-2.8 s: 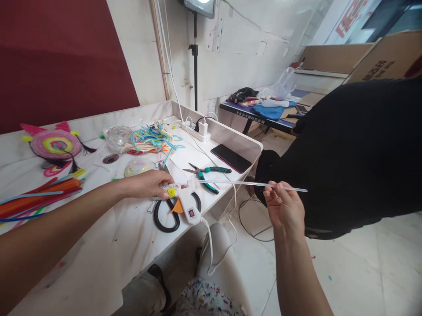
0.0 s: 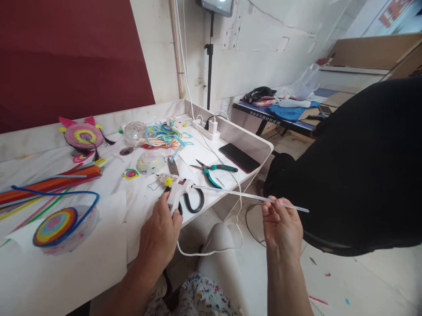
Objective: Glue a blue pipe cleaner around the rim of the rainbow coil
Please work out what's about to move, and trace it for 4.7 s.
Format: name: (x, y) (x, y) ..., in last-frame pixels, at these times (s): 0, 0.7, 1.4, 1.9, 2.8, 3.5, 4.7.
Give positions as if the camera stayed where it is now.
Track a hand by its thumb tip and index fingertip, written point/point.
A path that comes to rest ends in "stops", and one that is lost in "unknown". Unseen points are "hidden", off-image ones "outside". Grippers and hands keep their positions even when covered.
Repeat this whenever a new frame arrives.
long translucent glue stick: (251, 197) (255, 203) (243, 213) (236, 204) (246, 216) (231, 199) (222, 195)
white hot glue gun: (177, 188) (171, 187) (164, 184) (161, 182) (165, 184) (162, 189) (167, 192)
left hand: (169, 209)/(168, 194) (163, 208)/(161, 195) (160, 209)/(153, 191) (158, 212)/(150, 193) (162, 214)/(158, 198) (162, 214)/(159, 198) (172, 214)/(166, 203)
right hand: (273, 197)/(280, 201) (280, 205)/(287, 207) (269, 216)/(272, 215) (250, 210)/(252, 206) (243, 211)/(245, 210) (233, 197)/(241, 198) (232, 193)/(230, 198)

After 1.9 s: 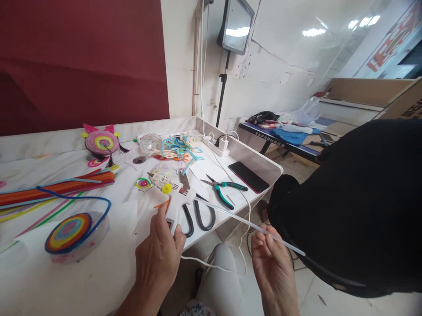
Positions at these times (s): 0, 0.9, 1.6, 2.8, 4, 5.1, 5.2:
long translucent glue stick: (249, 224) (262, 238) (244, 218) (234, 213) (231, 218) (204, 222) (203, 223)
white hot glue gun: (175, 194) (180, 197) (176, 201) (177, 205) (177, 207) (168, 210) (167, 212)
rainbow coil on clear plastic dome: (68, 232) (68, 232) (68, 232) (68, 232) (68, 232) (79, 233) (79, 233)
left hand: (169, 225)/(164, 203) (174, 227)/(172, 210) (174, 227)/(172, 210) (181, 228)/(175, 216) (168, 251)/(175, 220) (77, 246)/(78, 223) (77, 246)/(78, 223)
right hand: (265, 232)/(266, 228) (259, 232)/(259, 232) (247, 216)/(253, 218) (245, 212)/(241, 216) (176, 216)/(183, 200) (159, 229)/(186, 214) (156, 233)/(185, 217)

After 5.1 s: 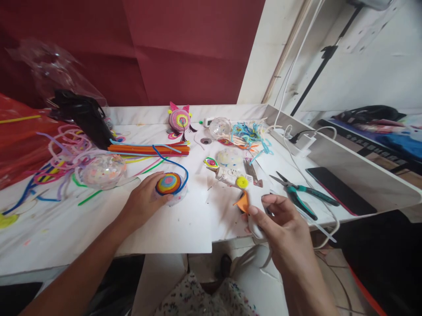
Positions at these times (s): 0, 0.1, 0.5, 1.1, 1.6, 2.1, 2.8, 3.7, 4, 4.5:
long translucent glue stick: (300, 215) (300, 216) (295, 224) (295, 228) (293, 229) (286, 224) (307, 242) (308, 252) (315, 255) (314, 254)
white hot glue gun: (251, 190) (251, 191) (249, 195) (253, 201) (251, 205) (238, 210) (226, 209) (216, 211) stops
blue pipe cleaner: (184, 168) (184, 167) (185, 169) (195, 170) (196, 171) (195, 173) stops
left hand: (168, 191)/(165, 175) (168, 191)/(165, 175) (169, 192)/(167, 176) (171, 194)/(172, 173) (177, 192)/(179, 177) (172, 194)/(175, 180) (172, 197)/(177, 181) (174, 194)/(176, 180) (172, 195)/(175, 179) (170, 195)/(175, 178)
right hand: (248, 203)/(264, 199) (247, 205)/(262, 201) (247, 210)/(257, 206) (252, 217)/(260, 213) (245, 220)/(254, 215) (230, 229)/(240, 226) (211, 229)/(221, 237) (203, 226)/(201, 229) (204, 227)/(206, 236) (206, 226)/(209, 236)

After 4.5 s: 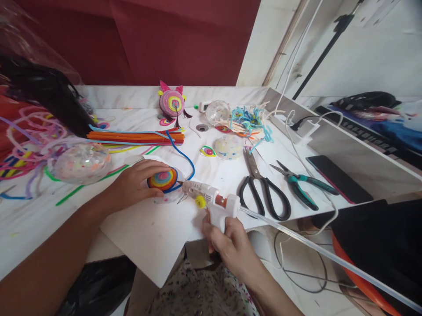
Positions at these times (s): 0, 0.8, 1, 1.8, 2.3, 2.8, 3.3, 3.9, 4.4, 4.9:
long translucent glue stick: (323, 251) (322, 255) (322, 256) (317, 239) (316, 233) (312, 224) (310, 217) (309, 222) (306, 239) (306, 221)
white hot glue gun: (216, 204) (213, 207) (212, 208) (213, 197) (212, 196) (212, 194) (209, 190) (209, 195) (206, 213) (212, 195)

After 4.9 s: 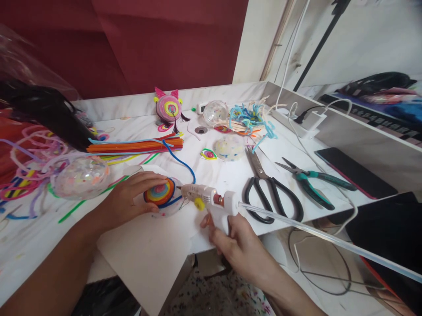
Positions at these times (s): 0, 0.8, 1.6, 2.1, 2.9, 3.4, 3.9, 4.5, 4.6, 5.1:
long translucent glue stick: (323, 235) (317, 194) (316, 194) (305, 209) (375, 182) (352, 183) (343, 183) stops
white hot glue gun: (214, 203) (211, 189) (220, 185) (228, 187) (285, 177) (278, 179) stops
blue pipe cleaner: (193, 172) (187, 171) (188, 170) (189, 170) (193, 174) (194, 174) (191, 174) (192, 169) (191, 168) (184, 160)
left hand: (158, 204)/(166, 181) (155, 207)/(164, 185) (156, 207)/(165, 186) (156, 205)/(164, 185) (155, 200)/(161, 182) (158, 207)/(164, 184) (156, 206)/(166, 185) (156, 205)/(166, 185) (156, 206)/(166, 185) (154, 203)/(172, 197)
right hand: (209, 230)/(203, 226) (207, 219)/(209, 221) (213, 214)/(218, 215) (225, 198)/(213, 214) (275, 180)/(284, 208) (277, 183)/(289, 199) (192, 195)/(184, 194) (189, 186)/(186, 193) (189, 184)/(186, 192) (183, 179)/(182, 188)

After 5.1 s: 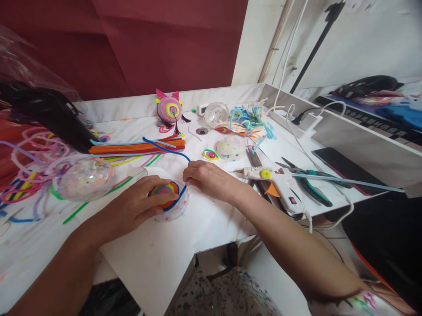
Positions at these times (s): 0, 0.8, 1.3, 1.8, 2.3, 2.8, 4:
blue pipe cleaner: (188, 161) (174, 158) (169, 174) (168, 171) (164, 176) (157, 181) (160, 179)
white paper sheet: (150, 245) (150, 245) (150, 245) (150, 245) (151, 257) (156, 257) (162, 245)
left hand: (159, 203)/(176, 197) (159, 204)/(176, 202) (159, 204)/(176, 202) (161, 206)/(174, 204) (161, 210)/(175, 199) (159, 210)/(156, 195) (171, 205)/(166, 189)
right hand: (187, 179)/(186, 188) (179, 180)/(175, 185) (181, 179)/(176, 177) (175, 180)/(172, 169) (174, 186)/(173, 173) (171, 184)/(171, 176) (188, 181)/(179, 180)

